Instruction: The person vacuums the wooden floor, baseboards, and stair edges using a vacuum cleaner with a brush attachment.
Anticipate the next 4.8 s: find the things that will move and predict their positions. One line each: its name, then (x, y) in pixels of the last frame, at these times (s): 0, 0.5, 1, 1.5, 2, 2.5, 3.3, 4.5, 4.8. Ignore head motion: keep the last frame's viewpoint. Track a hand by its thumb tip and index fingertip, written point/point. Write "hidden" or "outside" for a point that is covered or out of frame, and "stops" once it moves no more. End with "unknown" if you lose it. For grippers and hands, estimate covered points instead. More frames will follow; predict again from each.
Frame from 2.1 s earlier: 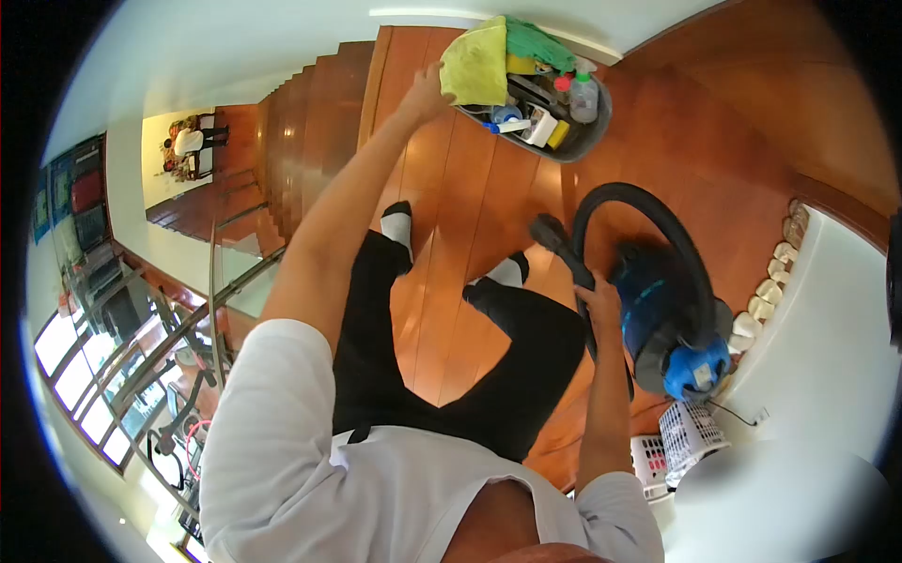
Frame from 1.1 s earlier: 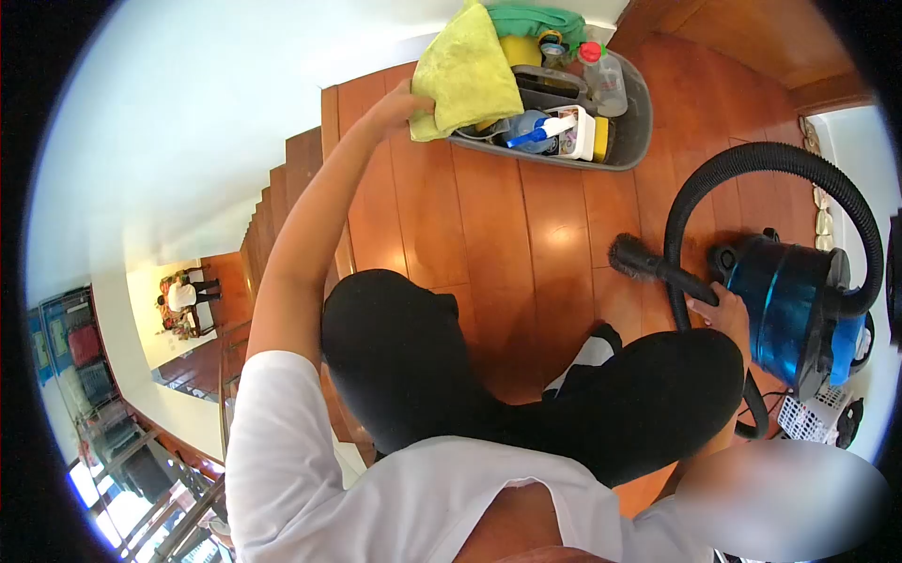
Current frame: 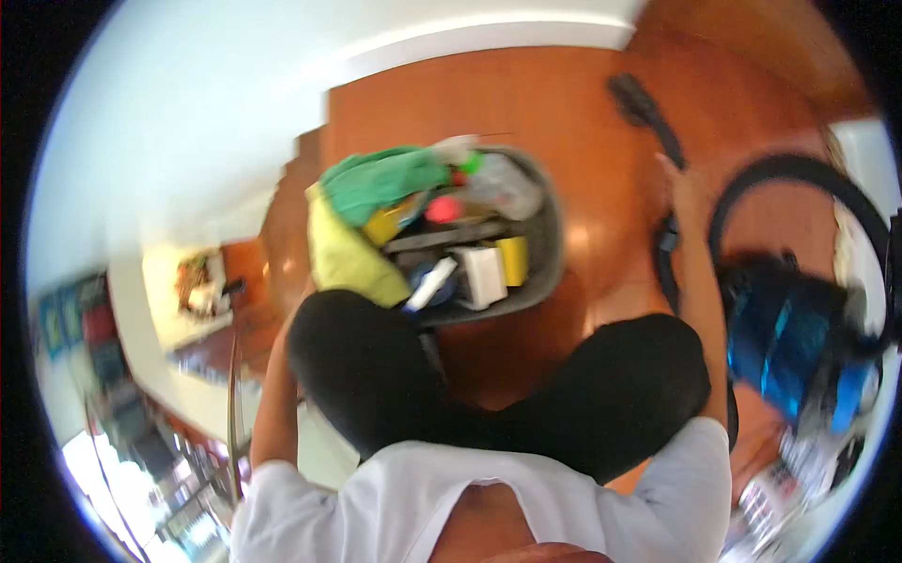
black vacuum hose with brush attachment: (671, 148) (677, 158) (669, 236) (686, 134) (665, 123) (611, 117) (670, 92) (448, 60) (409, 42)
left hand: (336, 318)/(338, 275) (541, 81)/(589, 47) (664, 213)/(675, 204) (671, 108)/(682, 112) (652, 100)/(665, 105) (591, 96)/(604, 97) (647, 67)/(662, 69) (422, 51)/(430, 48) (383, 42)/(391, 38)
right hand: (662, 167)/(676, 190) (665, 200)/(677, 186) (658, 249)/(672, 251) (675, 151)/(687, 149) (658, 147)/(669, 134) (610, 149)/(620, 128) (655, 123)/(665, 106) (434, 100)/(443, 72) (404, 74)/(408, 58)

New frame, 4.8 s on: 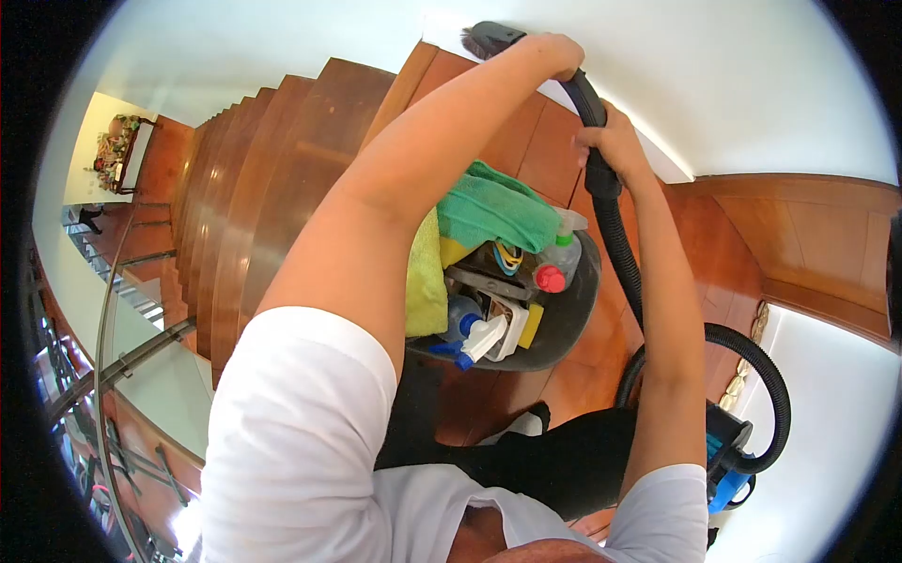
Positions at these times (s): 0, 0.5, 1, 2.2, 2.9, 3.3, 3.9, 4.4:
black vacuum hose with brush attachment: (586, 101) (545, 51) (660, 160) (714, 260) (648, 225) (613, 219) (557, 124) (636, 205)
left hand: (553, 71)/(557, 72) (517, 29)/(514, 27) (635, 124)/(639, 121) (711, 234)/(718, 239) (624, 200)/(636, 195) (602, 199)/(604, 194) (535, 102)/(538, 97) (624, 184)/(625, 182)
right hand: (580, 135)/(583, 118) (539, 83)/(545, 76) (645, 185)/(650, 169) (703, 283)/(712, 269) (647, 264)/(654, 239) (609, 239)/(618, 210) (555, 145)/(560, 116) (629, 223)/(640, 196)

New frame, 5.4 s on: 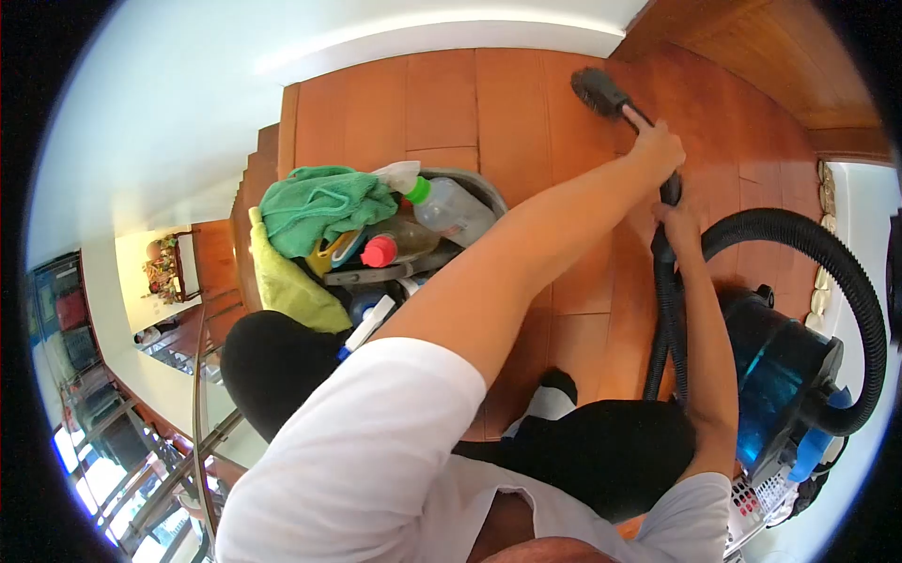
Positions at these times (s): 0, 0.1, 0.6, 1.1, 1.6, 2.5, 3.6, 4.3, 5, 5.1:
black vacuum hose with brush attachment: (671, 189) (654, 219) (602, 229) (581, 247) (557, 205) (541, 169) (467, 119) (385, 100) (359, 90) (362, 80)
left hand: (662, 164)/(663, 161) (645, 194)/(648, 188) (594, 208)/(600, 204) (563, 227)/(568, 218) (537, 190)/(547, 178) (518, 161)/(527, 153) (454, 121)/(453, 111) (372, 112)/(374, 100) (346, 100)/(347, 87) (348, 89)/(348, 78)
right hand: (657, 206)/(668, 187) (638, 233)/(651, 205) (584, 232)/(605, 206) (566, 249)/(577, 213) (541, 223)/(545, 183) (531, 190)/(529, 151) (440, 142)/(441, 117) (376, 122)/(371, 107) (352, 107)/(345, 82) (353, 102)/(354, 82)

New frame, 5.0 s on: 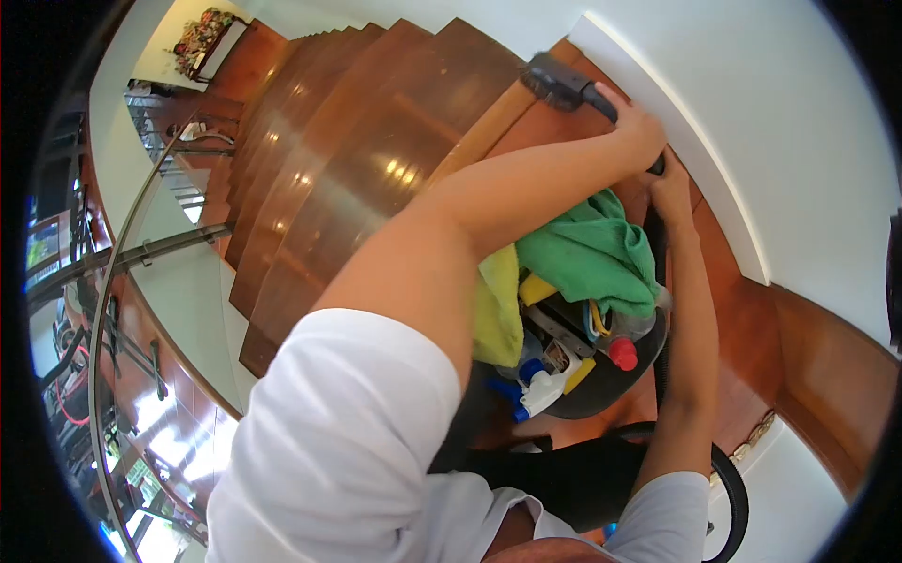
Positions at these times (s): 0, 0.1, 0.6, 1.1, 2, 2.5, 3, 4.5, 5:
gray cleaning caddy with cloths and bottles: (564, 312) (564, 312) (564, 312) (564, 312) (564, 312) (550, 301) (606, 303) (731, 319) (731, 319)
black vacuum hose with brush attachment: (655, 165) (659, 156) (653, 155) (659, 155) (716, 254) (711, 373) (696, 406) (595, 417) (652, 334)
left hand: (637, 154)/(642, 141) (644, 146)/(645, 132) (635, 137)/(633, 124) (646, 146)/(647, 132) (656, 131)/(661, 82) (424, 254)/(429, 237) (511, 264)/(511, 248) (595, 403)/(603, 402) (648, 322)/(662, 318)
right hand: (642, 172)/(652, 143) (640, 163)/(646, 142) (636, 167)/(633, 147) (644, 157)/(652, 128) (706, 284)/(717, 265) (688, 392)/(695, 388) (672, 417)/(679, 413) (572, 423)/(583, 406) (631, 348)/(640, 340)

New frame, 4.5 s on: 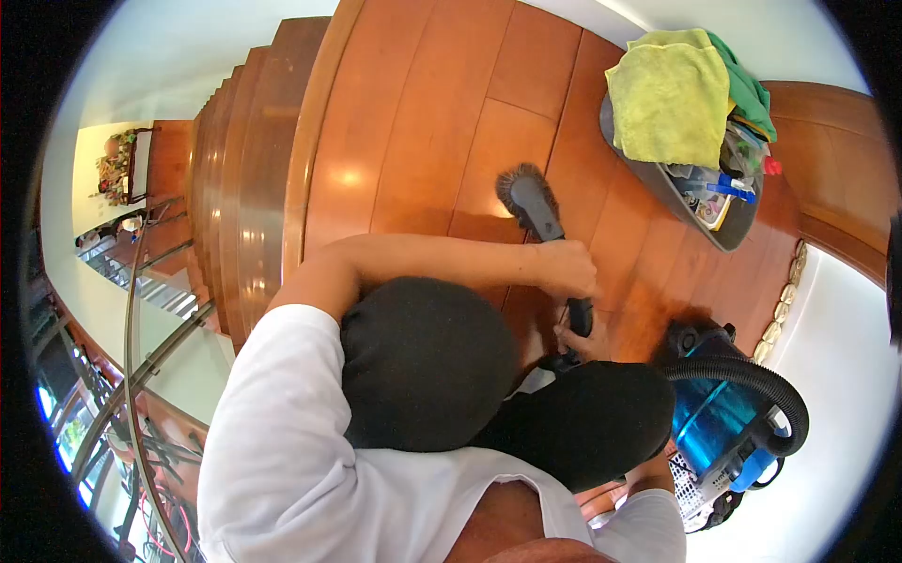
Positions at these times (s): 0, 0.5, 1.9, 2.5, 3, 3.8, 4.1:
black vacuum hose with brush attachment: (579, 312) (593, 188) (534, 189) (487, 296) (521, 142) (396, 226) (389, 131)
left hand: (569, 295)/(578, 291) (580, 176)/(594, 165) (515, 179)/(537, 157) (489, 279)/(501, 270) (518, 141)/(540, 122) (397, 211)/(401, 191) (392, 126)/(397, 103)
right hand: (556, 330)/(565, 306) (575, 215)/(584, 202) (518, 212)/(537, 185) (474, 294)/(496, 261) (498, 147)/(517, 134) (385, 236)/(398, 208) (366, 139)/(385, 118)

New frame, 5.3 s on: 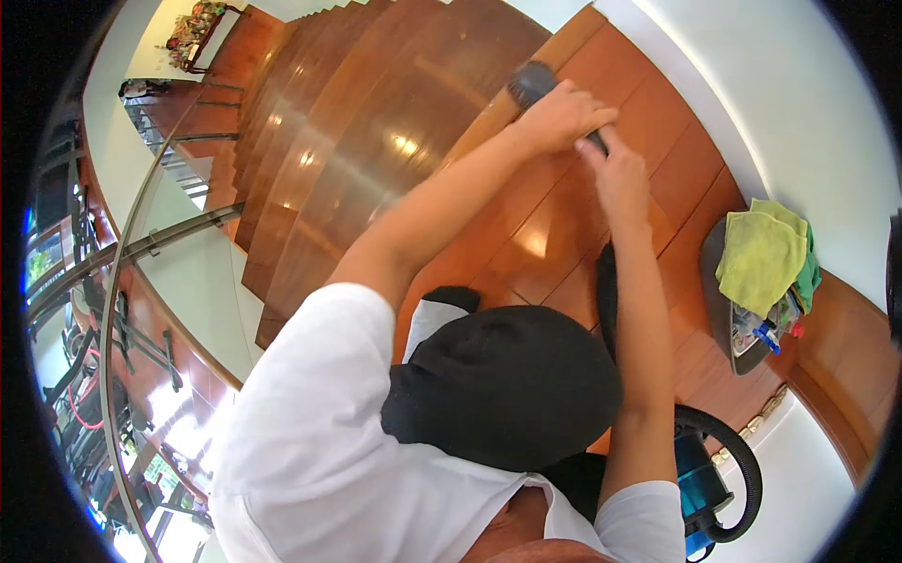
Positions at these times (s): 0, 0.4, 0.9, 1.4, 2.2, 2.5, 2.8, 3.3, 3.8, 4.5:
black vacuum hose with brush attachment: (596, 142) (632, 73) (508, 235) (615, 257) (647, 312) (637, 335) (660, 318) (704, 255) (650, 329) (644, 322)
left hand: (592, 133)/(606, 121) (621, 66)/(641, 62) (507, 217)/(514, 200) (606, 244)/(625, 232) (654, 296)/(665, 296) (643, 321)/(660, 324) (663, 302)/(677, 305) (709, 241)/(721, 242) (656, 313)/(669, 311) (603, 304)/(636, 278)
right hand: (580, 141)/(593, 130) (615, 71)/(627, 66) (497, 244)/(505, 210) (599, 263)/(620, 240) (640, 310)/(666, 300) (630, 332)/(655, 326) (656, 313)/(681, 304) (698, 253)/(716, 250) (643, 327)/(668, 318) (632, 326)/(660, 319)

